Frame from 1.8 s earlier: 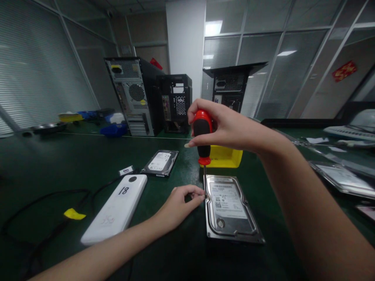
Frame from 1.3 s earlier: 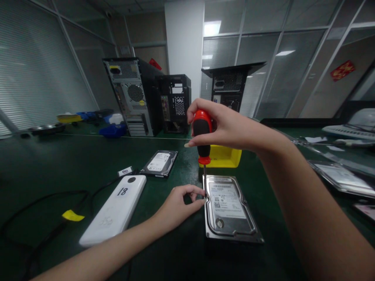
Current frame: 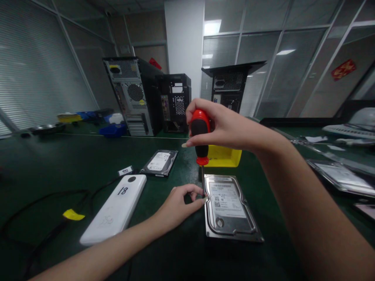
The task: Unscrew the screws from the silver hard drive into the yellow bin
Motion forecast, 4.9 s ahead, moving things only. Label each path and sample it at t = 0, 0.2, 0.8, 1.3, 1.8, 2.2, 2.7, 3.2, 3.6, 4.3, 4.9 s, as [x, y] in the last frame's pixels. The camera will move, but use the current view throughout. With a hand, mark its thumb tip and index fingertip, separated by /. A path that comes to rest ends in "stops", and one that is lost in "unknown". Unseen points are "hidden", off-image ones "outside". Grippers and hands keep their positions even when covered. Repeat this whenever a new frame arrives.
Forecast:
right hand: [188, 147]/[187, 126] [189, 146]/[188, 125] [189, 146]/[188, 126] [189, 146]/[187, 126] [188, 145]/[188, 126] [199, 137]/[193, 124] [189, 138]/[193, 124] [198, 123]/[193, 124] [194, 117]/[195, 126] [184, 125]/[194, 124] [191, 116]/[200, 123]

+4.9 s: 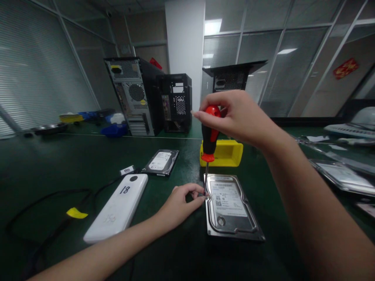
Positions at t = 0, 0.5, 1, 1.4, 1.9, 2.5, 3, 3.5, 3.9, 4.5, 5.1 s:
red and black screwdriver: [209, 147] [258, 115] [269, 111] [302, 112] [292, 114] [284, 115] [281, 117] [280, 118] [280, 118] [278, 119] [267, 120]
left hand: [205, 197]/[207, 197] [209, 196]/[208, 198] [216, 166]/[213, 166] [218, 159]/[217, 161] [210, 164]/[207, 160] [211, 162]/[210, 160] [210, 163]/[207, 159] [211, 164]/[208, 160] [209, 165]/[205, 162] [208, 164]/[207, 164] [203, 196]/[203, 197]
right hand: [194, 116]/[202, 122] [264, 72]/[263, 82] [285, 71]/[281, 84] [322, 68]/[316, 82] [310, 72]/[304, 87] [297, 77]/[295, 90] [292, 79]/[290, 92] [289, 81]/[289, 92] [288, 81]/[289, 93] [285, 84]/[286, 94] [269, 88]/[273, 98]

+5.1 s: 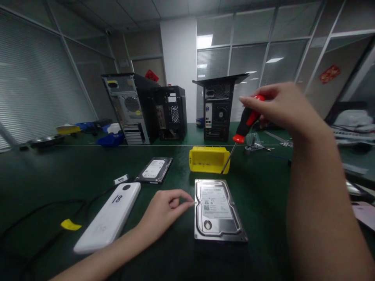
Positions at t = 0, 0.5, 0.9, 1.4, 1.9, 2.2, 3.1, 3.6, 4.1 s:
red and black screwdriver: [243, 130] [237, 133] [238, 132] [237, 133] [238, 134] [237, 135] stops
left hand: [191, 202]/[191, 203] [193, 205]/[197, 206] [192, 206]/[198, 205] [193, 206]/[198, 206] [192, 205]/[197, 203] [192, 204]/[194, 203] [192, 204]/[196, 203] [191, 202]/[194, 202] [182, 198]/[186, 189]
right hand: [240, 103]/[246, 110] [233, 106]/[240, 113] [233, 106]/[240, 111] [232, 106]/[239, 111] [231, 108]/[239, 114] [230, 109]/[237, 114] [228, 110]/[236, 115] [224, 111]/[234, 117] [227, 111]/[236, 115]

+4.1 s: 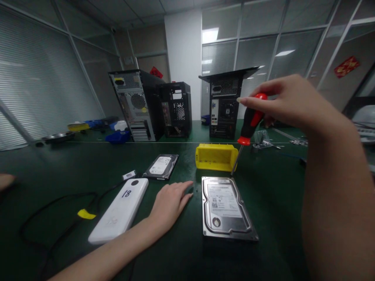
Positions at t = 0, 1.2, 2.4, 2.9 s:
red and black screwdriver: [247, 132] [242, 139] [231, 147] [232, 147]
left hand: [190, 195]/[193, 186] [190, 193]/[196, 190] [194, 197]/[204, 184] [195, 194]/[201, 183]
right hand: [240, 104]/[248, 109] [228, 114]/[238, 118] [218, 128]/[225, 127] [218, 128]/[226, 127]

